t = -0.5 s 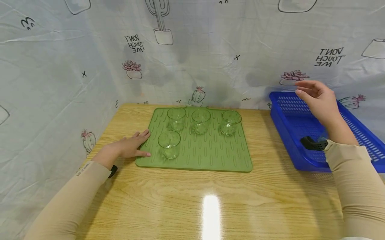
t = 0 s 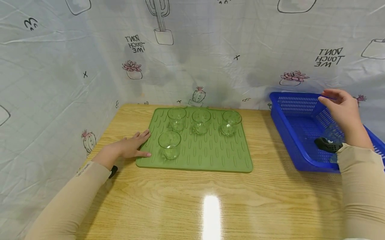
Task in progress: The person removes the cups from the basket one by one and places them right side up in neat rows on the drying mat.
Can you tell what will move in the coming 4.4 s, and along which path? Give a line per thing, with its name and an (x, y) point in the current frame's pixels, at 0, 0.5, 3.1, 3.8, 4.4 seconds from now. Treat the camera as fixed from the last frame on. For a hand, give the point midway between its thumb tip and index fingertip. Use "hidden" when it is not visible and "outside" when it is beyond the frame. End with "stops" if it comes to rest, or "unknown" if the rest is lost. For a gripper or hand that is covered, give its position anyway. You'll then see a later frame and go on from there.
clear drinking glass: (332, 135) (332, 135) (326, 132) (324, 123) (319, 116)
right hand: (321, 91) (332, 105) (328, 126) (328, 115) (322, 106)

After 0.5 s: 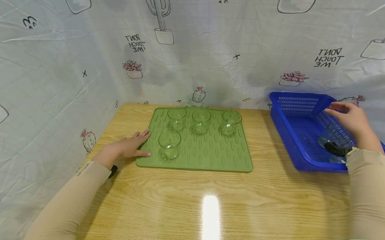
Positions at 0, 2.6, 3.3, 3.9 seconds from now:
clear drinking glass: (332, 135) (325, 132) (324, 123) (319, 115)
right hand: (331, 105) (328, 126) (327, 115) (322, 106)

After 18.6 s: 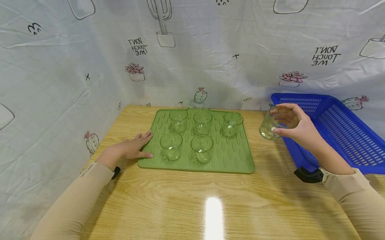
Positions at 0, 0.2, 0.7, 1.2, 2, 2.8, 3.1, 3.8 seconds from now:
clear drinking glass: (276, 123) (274, 124) (264, 125) (252, 129) (237, 143) (236, 148) stops
right hand: (273, 118) (270, 119) (258, 122) (245, 127) (232, 143) (231, 148) (231, 148) unknown

